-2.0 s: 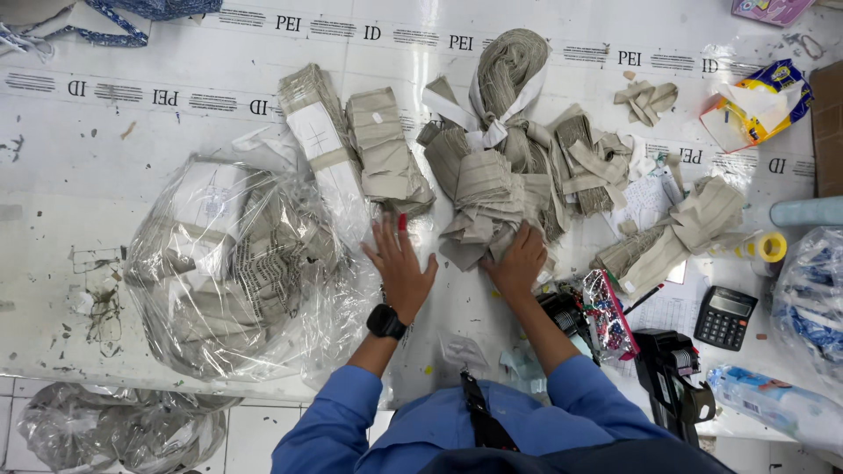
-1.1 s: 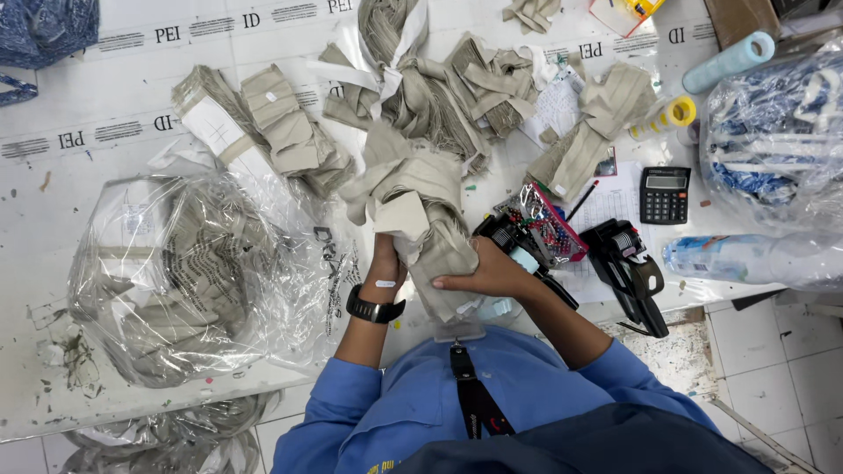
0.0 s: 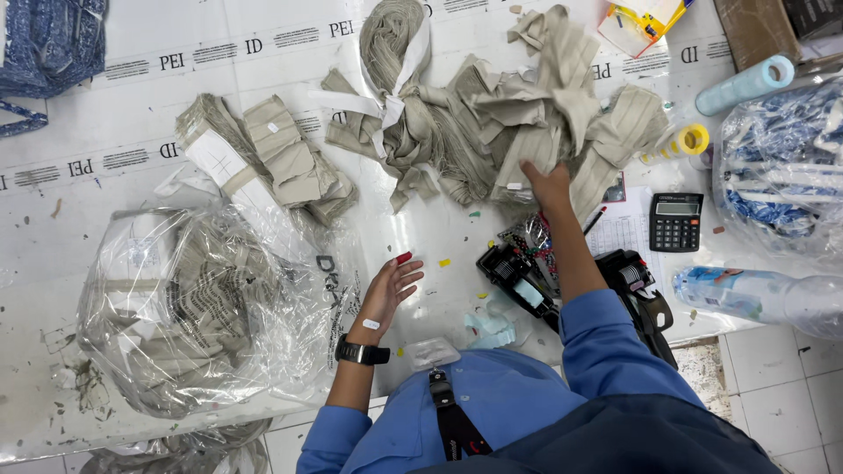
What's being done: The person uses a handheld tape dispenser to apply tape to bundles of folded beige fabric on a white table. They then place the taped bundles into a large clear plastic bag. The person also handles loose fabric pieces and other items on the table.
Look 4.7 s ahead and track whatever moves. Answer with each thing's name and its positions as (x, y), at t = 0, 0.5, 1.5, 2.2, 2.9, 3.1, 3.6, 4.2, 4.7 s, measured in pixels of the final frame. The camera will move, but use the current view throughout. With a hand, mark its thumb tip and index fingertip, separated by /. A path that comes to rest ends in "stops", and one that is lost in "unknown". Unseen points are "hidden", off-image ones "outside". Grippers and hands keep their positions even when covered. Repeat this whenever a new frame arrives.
beige fabric bundle with loose knot: (547, 112) (545, 131) (545, 131) (545, 131) (545, 104) (547, 101) (619, 97) stops
tied beige fabric bundle: (616, 142) (616, 142) (619, 141) (638, 124) (688, 14) stops
large beige fabric bundle with white tie: (408, 112) (408, 112) (408, 112) (408, 112) (408, 112) (408, 112) (408, 112) (424, 101) (411, 115)
small tied beige fabric bundle: (477, 95) (477, 95) (477, 95) (477, 95) (477, 95) (477, 95) (508, 99) (584, 77) (586, 47)
left hand: (397, 264)/(412, 259) (412, 275)/(418, 274) (411, 279)/(416, 280) (410, 293)/(415, 289) (424, 249)/(424, 249) (438, 252)/(437, 252) (424, 245)/(419, 240) (443, 81)/(382, 95) (402, 130)/(370, 111)
right hand: (524, 164)/(542, 169) (536, 206)/(541, 188) (569, 194)/(552, 197) (639, 144)/(663, 148) (523, 154)/(573, 115) (552, 139)/(592, 99) (518, 123)/(530, 95) (549, 158)/(567, 118) (517, 101)/(500, 92)

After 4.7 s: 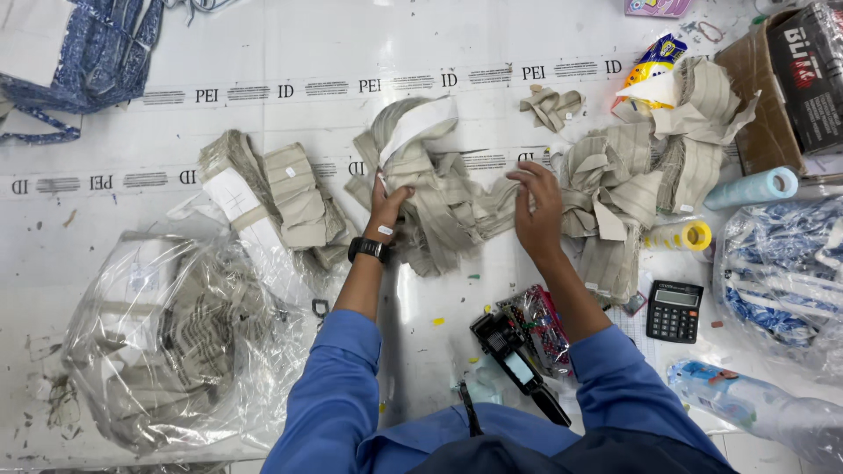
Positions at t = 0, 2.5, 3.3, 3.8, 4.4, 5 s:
large beige fabric bundle with white tie: (424, 184) (645, 226) (602, 228) stops
large clear plastic bag of fabric: (182, 340) (182, 340) (160, 384) (175, 393) (186, 345) (202, 335)
folded beige fabric stack: hidden hidden hidden hidden (220, 295) (361, 362)
left hand: (413, 201)/(385, 178) (369, 406)/(353, 364) (321, 455)/(302, 448) outside (172, 353)/(168, 335) (183, 334)/(166, 315)
right hand: (524, 197)/(508, 186) (789, 225)/(773, 166) (415, 401)/(401, 393) (250, 357)/(229, 356) (250, 302)/(267, 299) (352, 334)/(355, 331)

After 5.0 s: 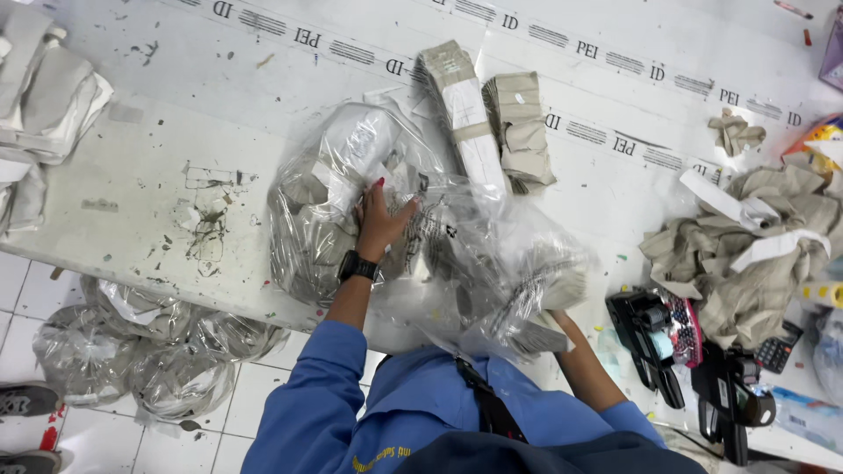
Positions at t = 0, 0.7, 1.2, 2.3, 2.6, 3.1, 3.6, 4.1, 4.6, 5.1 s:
folded beige fabric stack: (527, 292) (596, 349) (619, 336) (634, 344) (614, 335) (617, 333) (579, 317) (599, 327) (602, 331) (625, 335)
black handheld dispenser with blue tape: (645, 342) (645, 342) (645, 342) (648, 332) (669, 322) (657, 331) (651, 332) (649, 333) (641, 330) (660, 324)
left hand: (418, 206)/(384, 184) (588, 303)/(561, 300) (593, 338)/(587, 310) (623, 318)/(614, 304) (593, 328)/(593, 328) (601, 345)/(595, 330) (574, 306)/(585, 256) (576, 329)/(606, 303) (582, 324)/(601, 275) (611, 322)/(611, 324)
right hand: (528, 264)/(526, 263) (583, 367)/(572, 345) (608, 331)/(594, 324) (649, 374)/(655, 375) (669, 366)/(685, 369) (678, 370)/(683, 359) (646, 369)/(655, 375) (644, 371)/(650, 369) (641, 368)/(648, 371) (661, 362)/(673, 364)

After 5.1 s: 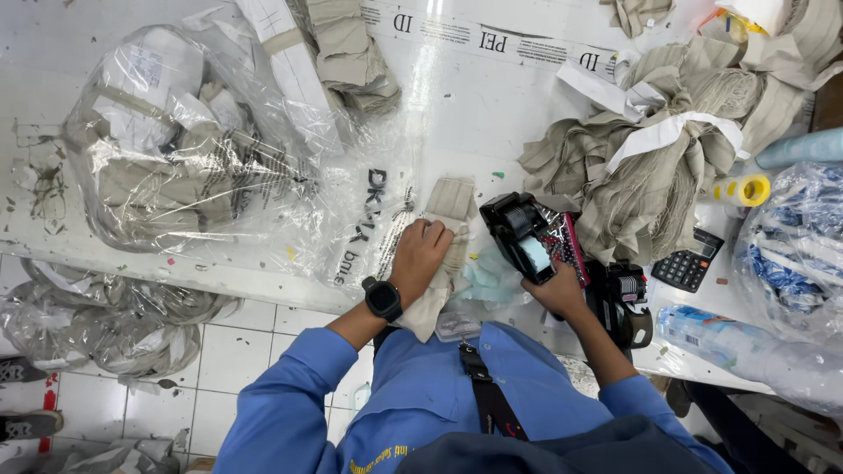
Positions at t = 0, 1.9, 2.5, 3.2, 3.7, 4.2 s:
large clear plastic bag of fabric: (198, 147) (198, 147) (186, 160) (159, 167) (268, 192) (240, 192)
folded beige fabric stack: (437, 253) (688, 151) (352, 2) (330, 23) stops
black handheld dispenser with blue tape: (524, 244) (493, 240) stops
left hand: (447, 243)/(443, 244) (394, 187)/(387, 151) (352, 223)/(349, 216) (379, 282)/(371, 250) (123, 153)/(138, 168) outside
right hand: (520, 285)/(536, 285) (699, 180)/(704, 198) (356, 39)/outside (338, 236)/(326, 243) (390, 232)/(378, 221) (372, 252)/(378, 202)

